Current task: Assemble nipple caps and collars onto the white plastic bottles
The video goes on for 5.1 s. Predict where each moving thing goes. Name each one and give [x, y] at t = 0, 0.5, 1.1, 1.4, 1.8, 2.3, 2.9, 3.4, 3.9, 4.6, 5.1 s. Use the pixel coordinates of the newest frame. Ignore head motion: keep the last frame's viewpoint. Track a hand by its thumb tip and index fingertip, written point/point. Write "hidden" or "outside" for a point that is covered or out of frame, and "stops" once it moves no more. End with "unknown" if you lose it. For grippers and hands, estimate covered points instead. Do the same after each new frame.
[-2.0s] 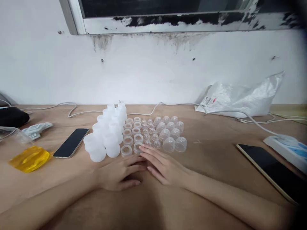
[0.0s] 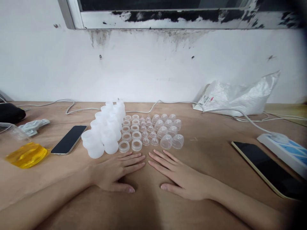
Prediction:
translucent screw collar ring: [137, 145] [137, 145] [137, 145] [137, 145] [137, 145] [137, 146] [144, 149] [144, 151] [145, 150] [145, 152] [147, 151]
clear silicone nipple: [154, 141] [154, 141] [154, 141] [154, 141] [154, 141] [153, 141] [151, 156] [146, 152] [144, 151] [145, 152] [147, 152]

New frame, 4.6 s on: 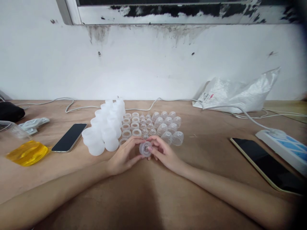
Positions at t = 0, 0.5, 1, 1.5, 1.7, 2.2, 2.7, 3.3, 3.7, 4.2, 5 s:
translucent screw collar ring: [145, 149] [148, 147] [148, 149] [146, 144] [145, 144] [145, 144] [145, 143] [146, 144] [146, 140] [145, 141] [144, 143]
left hand: [144, 156]/[148, 143] [145, 144]/[144, 143] [148, 145]/[145, 147] [147, 146]/[142, 144] [146, 146]/[142, 144] [144, 147]/[142, 144] [145, 147]/[141, 144] [146, 147]/[142, 146] [144, 144]/[142, 141] [143, 144]/[140, 142] [141, 145]/[139, 144]

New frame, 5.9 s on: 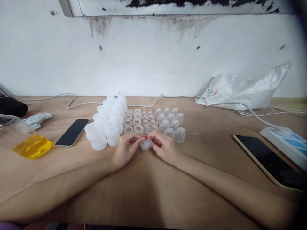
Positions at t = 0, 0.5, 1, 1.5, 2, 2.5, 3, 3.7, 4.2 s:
translucent screw collar ring: [146, 144] [146, 148] [149, 142] [148, 142] [148, 141] [149, 139] [147, 138] [148, 139] [150, 139]
clear silicone nipple: [146, 141] [143, 144] [148, 140] [148, 142] [148, 142] [149, 141] [147, 141] [149, 137] [152, 138]
left hand: [144, 139]/[146, 141] [142, 132]/[141, 136] [149, 139]/[147, 139] [150, 137]/[146, 138] [150, 139]/[147, 140] [150, 141]/[146, 140] [148, 140]/[143, 139] [143, 137]/[143, 138] [144, 144]/[145, 133]
right hand: [150, 141]/[148, 142] [151, 145]/[147, 147] [149, 138]/[147, 136] [147, 138]/[148, 140] [147, 139]/[146, 140] [149, 137]/[147, 137] [148, 140]/[145, 135] [148, 140]/[149, 130] [150, 145]/[148, 135]

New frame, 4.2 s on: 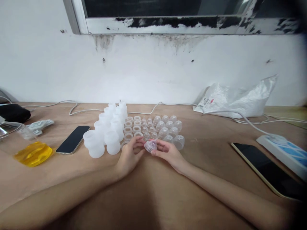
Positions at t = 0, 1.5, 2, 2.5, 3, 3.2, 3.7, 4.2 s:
translucent screw collar ring: [150, 146] [156, 144] [157, 146] [156, 147] [156, 150] [155, 150] [153, 145] [153, 144]
clear silicone nipple: [152, 146] [161, 144] [163, 146] [162, 146] [162, 148] [162, 148] [159, 144] [160, 143]
white plastic bottle: [113, 142] [138, 156] [146, 151] [143, 154] [141, 155] [140, 154] [138, 150] [138, 149]
left hand: [144, 151]/[145, 141] [143, 156]/[141, 143] [152, 157]/[154, 144] [145, 162]/[148, 146] [142, 161]/[147, 146] [143, 159]/[146, 145] [143, 156]/[144, 141] [143, 155]/[143, 140]
right hand: [150, 153]/[148, 142] [157, 149]/[156, 140] [158, 152]/[157, 142] [157, 154]/[156, 143] [154, 153]/[153, 146] [154, 151]/[155, 149] [154, 149]/[153, 145] [156, 151]/[153, 138]

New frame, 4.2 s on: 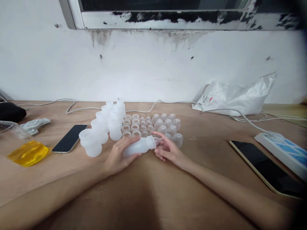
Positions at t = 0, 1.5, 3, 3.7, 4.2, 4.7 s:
translucent screw collar ring: [151, 142] [152, 146] [163, 148] [154, 136] [140, 129] [140, 129]
clear silicone nipple: [158, 141] [159, 145] [169, 148] [158, 133] [139, 121] [141, 121]
white plastic bottle: [136, 148] [138, 151] [143, 154] [139, 147] stops
left hand: [140, 153]/[140, 138] [142, 157]/[144, 142] [141, 147]/[143, 158] [141, 150]/[143, 146] [141, 150]/[145, 141] [142, 148]/[145, 139]
right hand: [154, 149]/[150, 136] [153, 150]/[155, 147] [162, 155]/[154, 142] [157, 152]/[154, 134] [151, 160]/[144, 142] [178, 141]/[177, 134]

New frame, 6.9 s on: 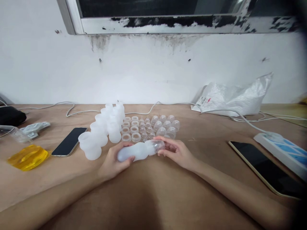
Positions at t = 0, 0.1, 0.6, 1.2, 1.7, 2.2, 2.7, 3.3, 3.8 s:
translucent screw collar ring: [150, 148] [150, 148] [152, 149] [199, 98] [186, 108] [187, 105] [184, 107] stops
clear silicone nipple: [157, 146] [156, 146] [160, 147] [204, 93] [189, 103] [190, 101] [186, 103] stops
white plastic bottle: [133, 153] [133, 153] [134, 154] [191, 108] [182, 116] stops
clear dome cap: [159, 145] [158, 146] [161, 147] [205, 92] [190, 102] [191, 100] [186, 103] stops
left hand: [134, 156]/[134, 148] [133, 157]/[133, 148] [134, 160]/[134, 147] [137, 162]/[140, 147] [137, 160]/[142, 154] [138, 163]/[143, 154] [139, 188]/[146, 155] stops
right hand: [157, 152]/[152, 140] [157, 152]/[152, 140] [158, 155]/[153, 140] [198, 99]/[204, 88] [185, 105]/[187, 99] [185, 102]/[194, 90] [149, 178]/[143, 153] stops

